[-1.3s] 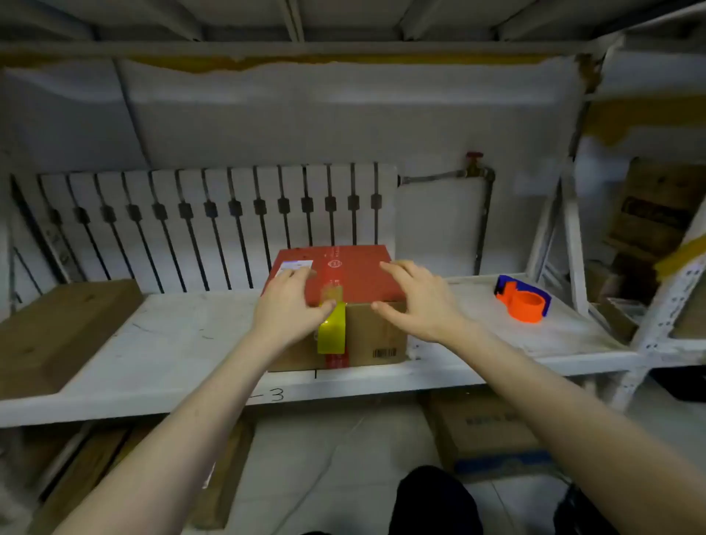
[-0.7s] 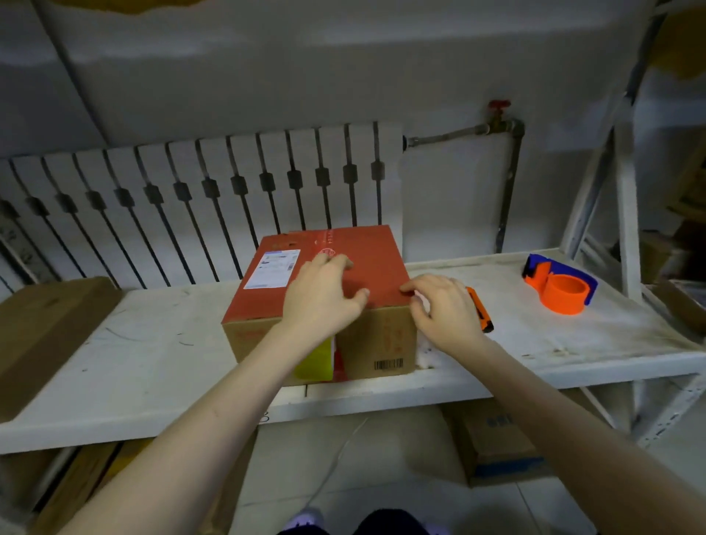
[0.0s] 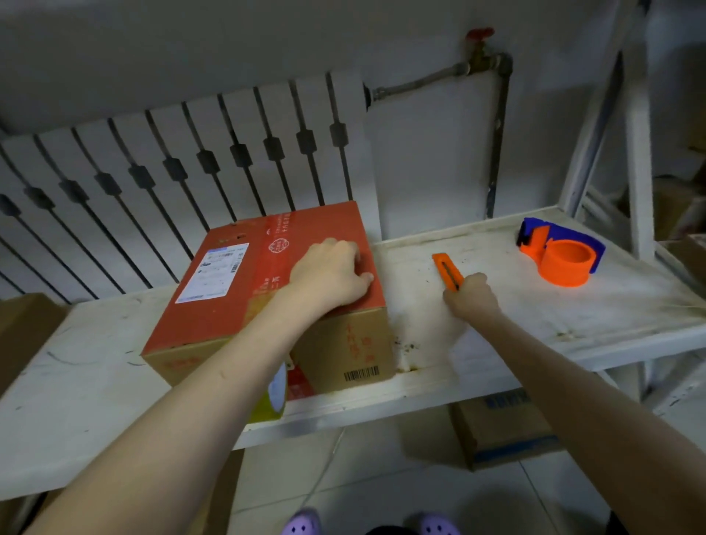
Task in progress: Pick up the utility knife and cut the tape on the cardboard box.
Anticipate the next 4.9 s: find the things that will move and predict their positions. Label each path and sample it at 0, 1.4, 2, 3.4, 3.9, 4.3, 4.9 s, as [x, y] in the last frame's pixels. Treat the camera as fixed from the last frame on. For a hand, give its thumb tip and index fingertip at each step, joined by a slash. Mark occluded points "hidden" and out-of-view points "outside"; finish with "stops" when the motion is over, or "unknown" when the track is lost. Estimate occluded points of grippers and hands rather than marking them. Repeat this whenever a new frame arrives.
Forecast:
orange utility knife: [452, 278] [255, 303] [289, 279] [266, 303] [278, 293] [323, 355] [325, 357]
yellow tape roll: [269, 397] [269, 397] [253, 382] [277, 422] [274, 422] [274, 425] [270, 420]
left hand: [372, 273]/[358, 259] [262, 274]/[273, 291] [246, 329]/[241, 348] [279, 390]/[271, 399] [280, 399]/[273, 379] [263, 373]/[263, 384] [260, 370]/[260, 381]
right hand: [449, 291]/[464, 291] [275, 293]/[274, 324] [300, 283]/[304, 250] [282, 309]/[274, 275] [296, 296]/[301, 286] [316, 355]/[345, 348] [300, 350]/[349, 348]

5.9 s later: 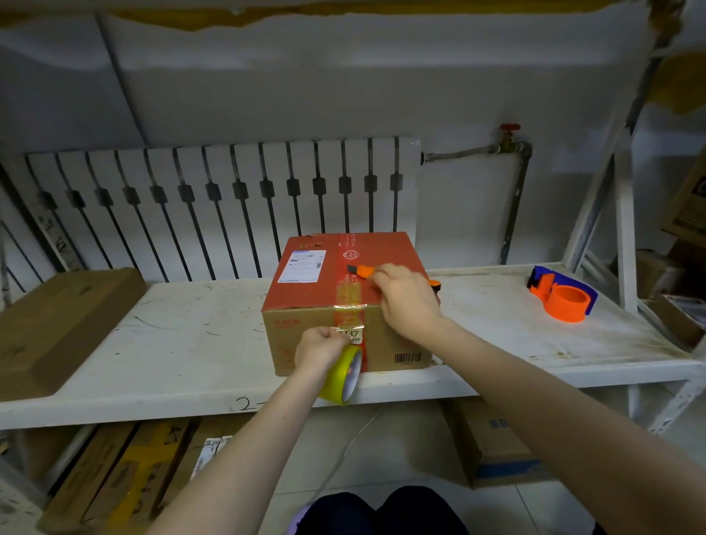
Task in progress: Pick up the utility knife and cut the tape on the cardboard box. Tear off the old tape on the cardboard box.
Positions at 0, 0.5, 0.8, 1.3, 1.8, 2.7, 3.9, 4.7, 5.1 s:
yellow tape roll: [342, 374] [313, 375] [318, 287] [311, 274] [293, 276] stops
left hand: [346, 334]/[347, 341] [329, 335]/[327, 338] [325, 264]/[324, 261] [311, 269]/[315, 255] [335, 304]/[346, 299] [340, 307]/[344, 300] [334, 333]/[339, 302] [346, 326]/[343, 294] [351, 325]/[349, 291]
right hand: [389, 292]/[371, 278] [372, 313]/[355, 303] [372, 312]/[354, 302] [376, 310]/[355, 299] [382, 317]/[362, 302] [354, 307]/[359, 303] [340, 316]/[361, 301] [363, 336]/[368, 302] [365, 325]/[372, 303]

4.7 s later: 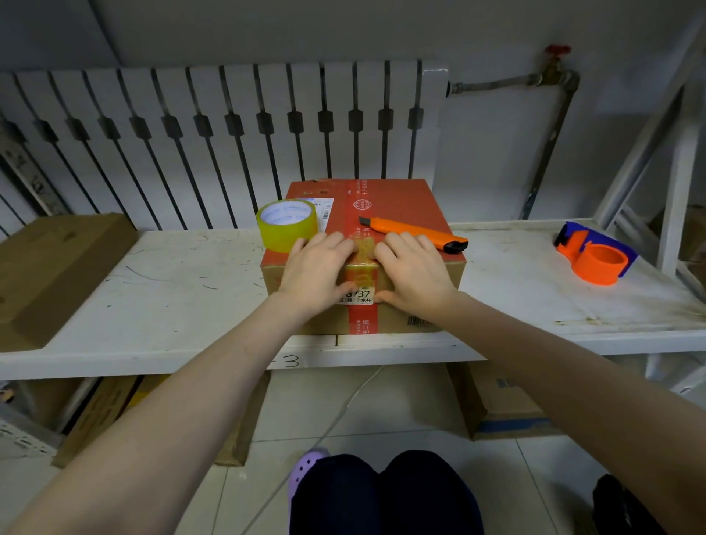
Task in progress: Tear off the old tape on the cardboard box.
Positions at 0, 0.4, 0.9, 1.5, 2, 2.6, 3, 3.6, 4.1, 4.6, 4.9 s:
left hand: [356, 285]/[353, 248] [362, 284]/[360, 245] [368, 275]/[366, 247] [340, 274]/[362, 248] [365, 267]/[363, 255] [366, 284]/[365, 245] [365, 278]/[365, 244] [360, 269]/[364, 247] [357, 270]/[363, 249] [360, 279]/[365, 251] [361, 283]/[363, 247]
right hand: [374, 296]/[382, 258] [377, 284]/[387, 259] [373, 286]/[385, 259] [359, 269]/[373, 251] [381, 288]/[379, 252] [367, 286]/[367, 237] [370, 280]/[367, 236] [375, 270]/[370, 257] [380, 273]/[381, 263] [381, 289]/[384, 264] [383, 296]/[387, 265]

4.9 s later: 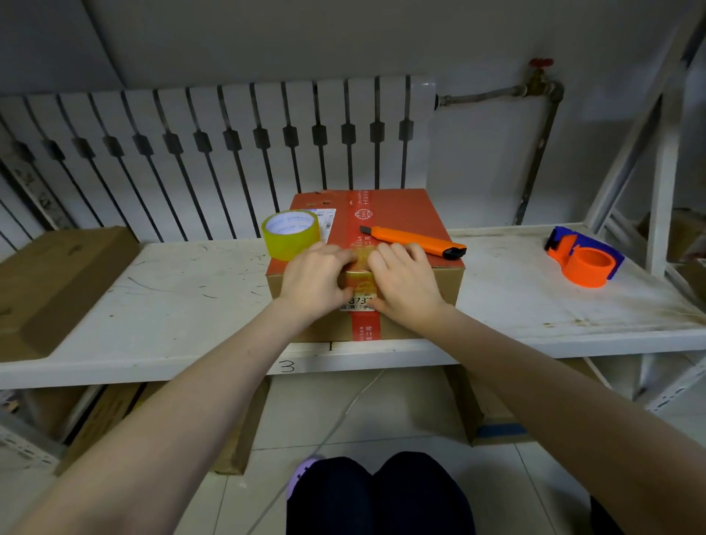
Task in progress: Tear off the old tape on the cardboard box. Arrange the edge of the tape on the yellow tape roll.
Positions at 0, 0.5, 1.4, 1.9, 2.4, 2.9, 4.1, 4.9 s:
yellow tape roll: [291, 234] [282, 228] [365, 222] [363, 249] [388, 276] [401, 297] [392, 318] [402, 319]
left hand: [351, 289]/[354, 255] [349, 260]/[332, 223] [365, 246]/[367, 234] [373, 264]/[368, 267] [401, 284]/[397, 270] [422, 311]/[410, 293] [407, 318]/[404, 301] [418, 333]/[411, 300]
right hand: [374, 301]/[376, 271] [379, 284]/[369, 264] [366, 242]/[385, 189] [383, 257]/[382, 238] [410, 238]/[410, 243] [426, 263]/[426, 269] [404, 339]/[409, 337] [431, 298]/[421, 301]

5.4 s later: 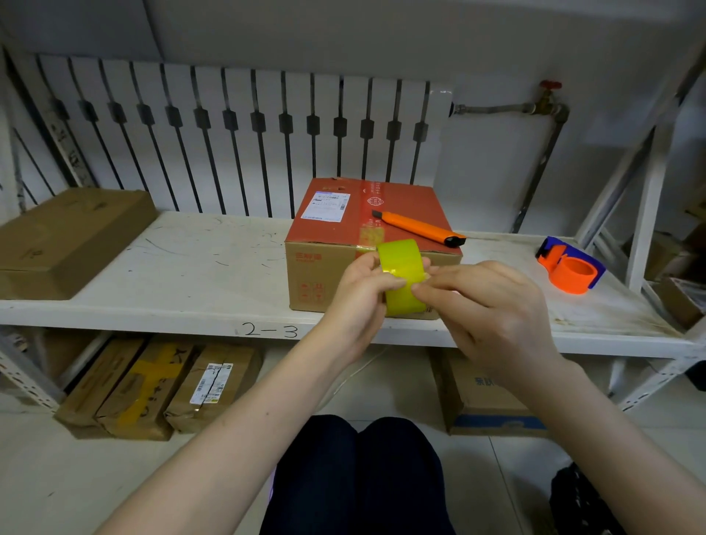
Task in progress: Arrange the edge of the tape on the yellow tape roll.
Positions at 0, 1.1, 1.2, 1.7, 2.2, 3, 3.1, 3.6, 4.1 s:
yellow tape roll: [402, 277] [398, 263] [397, 267] [405, 281] [415, 287] stops
left hand: [400, 278]/[414, 255] [399, 240]/[413, 231] [400, 244]/[412, 236] [410, 255]/[426, 253] [415, 262]/[432, 260] [411, 267]/[446, 257] [408, 265]/[448, 257] [416, 276]/[439, 258] [415, 299]/[431, 261]
right hand: [422, 290]/[419, 282] [430, 272]/[438, 236] [429, 267]/[436, 236] [424, 272]/[425, 256] [428, 279]/[444, 261] [417, 274]/[420, 294] [417, 273]/[419, 295] [429, 278]/[424, 300] [425, 287]/[429, 305]

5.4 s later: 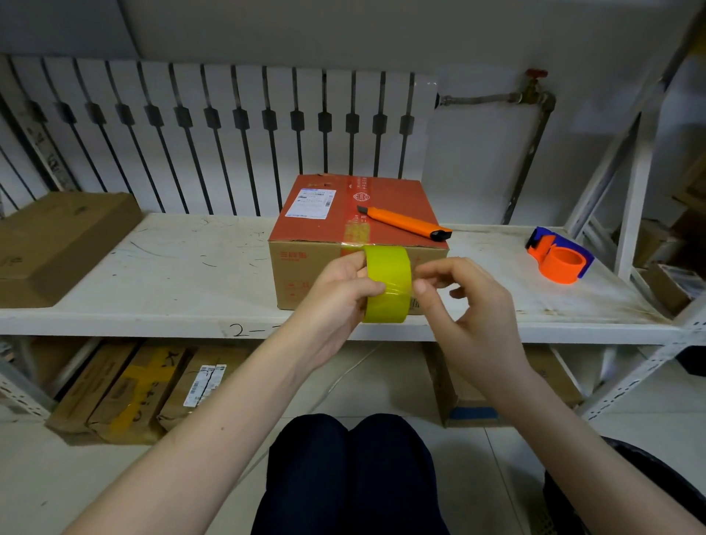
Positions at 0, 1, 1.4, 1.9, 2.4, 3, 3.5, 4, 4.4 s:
yellow tape roll: [386, 283] [413, 281] [407, 272] [370, 229] [371, 223] [384, 247] [401, 269] [405, 259] [411, 271]
left hand: [384, 286]/[400, 258] [416, 294]/[427, 262] [403, 286]/[402, 246] [388, 259]/[358, 197] [391, 257]/[366, 192] [391, 272]/[378, 219] [404, 283]/[405, 239] [404, 286]/[415, 233] [404, 278]/[418, 250]
right hand: [425, 276]/[413, 273] [432, 265]/[432, 271] [435, 278]/[433, 276] [445, 288]/[439, 266] [405, 276]/[419, 270] [433, 278]/[432, 283] [425, 288]/[425, 288] [418, 291]/[414, 293] [412, 318]/[410, 321]

